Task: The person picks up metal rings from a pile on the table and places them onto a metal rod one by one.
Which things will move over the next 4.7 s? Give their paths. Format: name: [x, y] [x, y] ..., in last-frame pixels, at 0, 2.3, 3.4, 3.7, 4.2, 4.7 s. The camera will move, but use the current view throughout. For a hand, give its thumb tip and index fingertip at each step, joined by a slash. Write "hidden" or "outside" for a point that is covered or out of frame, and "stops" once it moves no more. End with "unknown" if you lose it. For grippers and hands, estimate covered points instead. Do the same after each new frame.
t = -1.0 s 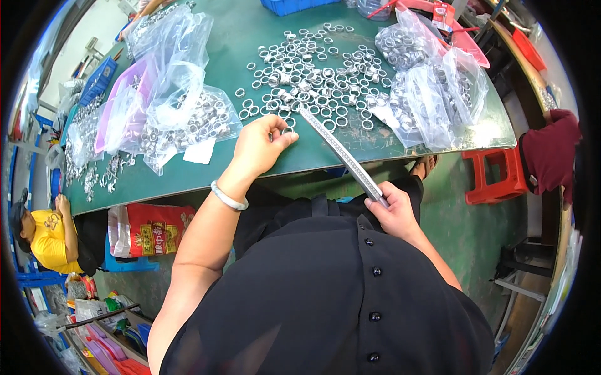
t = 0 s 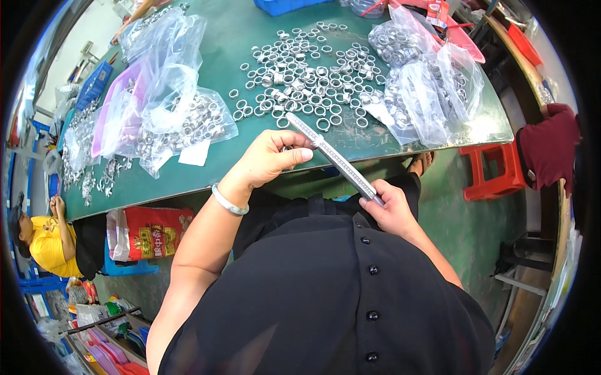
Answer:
tapered metal ring-sizing rod: [336, 157] [337, 161] [362, 171] [366, 170] [390, 158] [364, 162]
left hand: [311, 150]/[314, 148] [216, 62]/[214, 53] [421, 99]/[423, 86] [424, 78]/[432, 70] [366, 128]/[349, 118] [336, 112]/[342, 99]
right hand: [362, 201]/[368, 197] [365, 203]/[371, 200] [380, 212]/[385, 209] [382, 212]/[387, 211] [388, 206]/[393, 208] [380, 210]/[384, 211]

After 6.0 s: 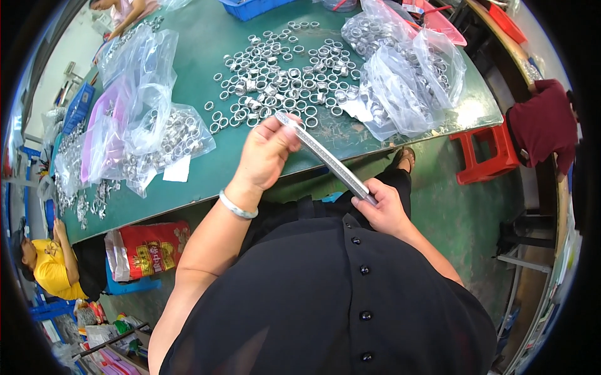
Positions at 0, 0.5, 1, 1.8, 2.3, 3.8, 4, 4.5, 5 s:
tapered metal ring-sizing rod: [329, 157] [354, 149] [349, 155] [337, 159] [330, 156] [350, 151] [341, 157] stops
silver metal ring: hidden hidden [301, 104] [306, 127] [321, 147] hidden hidden hidden hidden
silver metal ring: hidden hidden hidden hidden hidden [296, 109] [297, 106] [315, 135] [188, 96]
left hand: [291, 128]/[298, 119] [315, 127]/[303, 119] [293, 106]/[301, 106] [300, 123]/[311, 122] [319, 155]/[323, 142] [292, 114]/[294, 108] [293, 109]/[294, 101] [312, 139]/[307, 106] [185, 99]/[177, 88]
right hand: [355, 200]/[362, 197] [366, 197]/[374, 197] [366, 201]/[372, 201] [360, 202]/[366, 200] [356, 199]/[363, 196] [366, 197]/[373, 197] [364, 199]/[369, 199] stops

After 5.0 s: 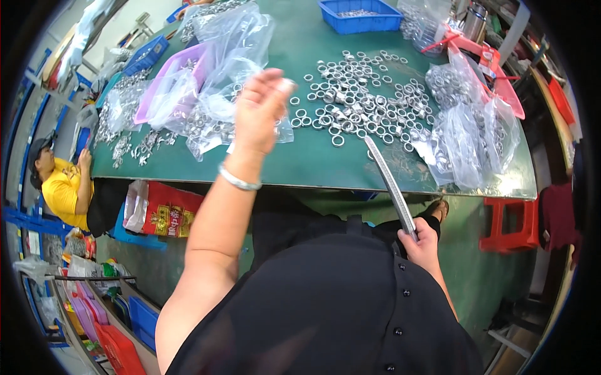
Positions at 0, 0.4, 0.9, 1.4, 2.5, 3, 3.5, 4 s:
tapered metal ring-sizing rod: [393, 187] [392, 186] [399, 189] [390, 188] [383, 194] [383, 193] stops
silver metal ring: hidden hidden hidden [354, 125] [359, 153] [363, 154] [380, 168] [383, 176]
left hand: [284, 87]/[277, 74] [162, 80]/[148, 79] [299, 81]/[311, 57] [352, 117]/[363, 99] [354, 127]/[365, 129] [353, 130]/[363, 127] [373, 168]/[381, 156] [379, 181]/[383, 148]

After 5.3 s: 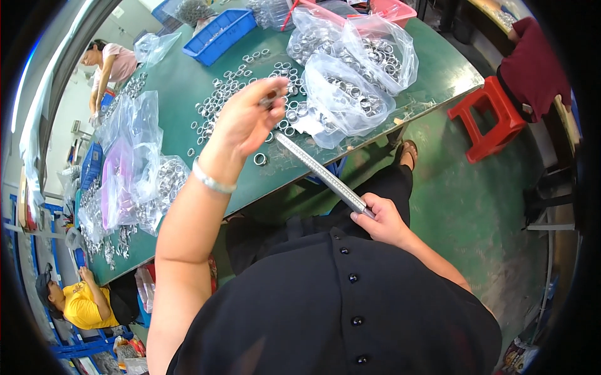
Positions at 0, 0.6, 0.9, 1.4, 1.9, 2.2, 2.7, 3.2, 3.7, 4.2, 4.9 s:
tapered metal ring-sizing rod: [326, 175] [335, 175] [335, 172] [331, 164] [315, 167] [306, 168] [305, 171] [328, 176] [337, 163] [325, 164] [320, 163]
silver metal ring: hidden hidden hidden [273, 116] [268, 143] [271, 154] [268, 157] [245, 122] hidden hidden hidden
silver metal ring: hidden hidden hidden hidden hidden hidden hidden hidden hidden [280, 134] [288, 146]
left hand: [276, 78]/[288, 76] [316, 69]/[317, 64] [294, 118]/[292, 111] [267, 106]/[277, 108] [270, 150]/[276, 139] [276, 161]/[275, 150] [273, 159]/[273, 152] [235, 121]/[242, 113] [283, 129]/[285, 122] [281, 139]/[282, 118] [287, 153]/[278, 117]
right hand: [355, 216]/[363, 215] [359, 214]/[366, 213] [358, 212]/[365, 211] [354, 207]/[362, 206] [342, 207]/[349, 205] [335, 206]/[341, 202] [335, 207]/[340, 203] [353, 212]/[360, 210] [359, 205]/[366, 205] [351, 204]/[359, 203] [346, 203]/[353, 202]

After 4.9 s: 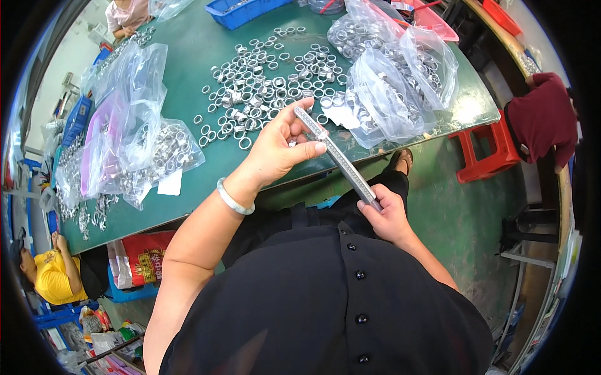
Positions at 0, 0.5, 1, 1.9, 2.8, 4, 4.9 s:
tapered metal ring-sizing rod: [340, 157] [347, 161] [352, 159] [334, 156] [352, 158] [334, 150] [329, 149]
silver metal ring: hidden hidden [327, 90] [313, 134] hidden hidden hidden
left hand: [322, 144]/[314, 102] [324, 87]/[321, 83] [331, 90]/[323, 88] [321, 141]/[317, 129] [335, 73]/[339, 67] [312, 136]/[315, 129] [308, 119]/[310, 117]

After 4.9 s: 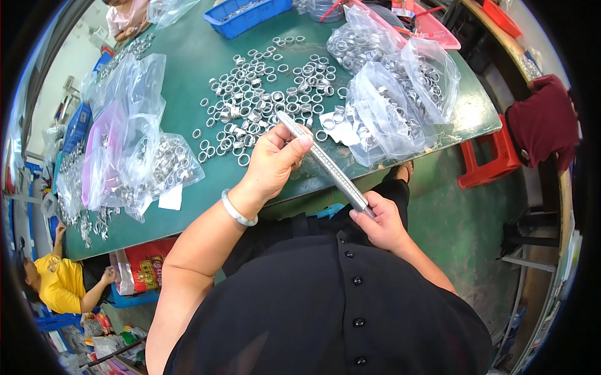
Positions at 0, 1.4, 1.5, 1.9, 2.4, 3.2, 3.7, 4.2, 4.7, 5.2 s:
tapered metal ring-sizing rod: [329, 164] [350, 149] [350, 148] [342, 158] [336, 159] [331, 167] [327, 171] [318, 175] [314, 176] [313, 177]
silver metal ring: hidden [307, 78] [307, 89] [308, 113] [316, 136] hidden hidden hidden hidden hidden
left hand: [307, 136]/[309, 133] [302, 81]/[302, 81] [302, 91]/[304, 90] [298, 103]/[308, 105] [313, 142]/[318, 132] [147, 131]/[150, 133] [92, 162]/[95, 160] [207, 140]/[211, 128] [224, 143]/[227, 128] [233, 143]/[222, 137]
right hand: [353, 213]/[359, 211] [361, 202]/[370, 205] [361, 202]/[370, 205] [359, 208]/[367, 209] [356, 207]/[364, 206] [353, 212]/[360, 211] [351, 214]/[358, 212] [345, 215]/[352, 212] stops

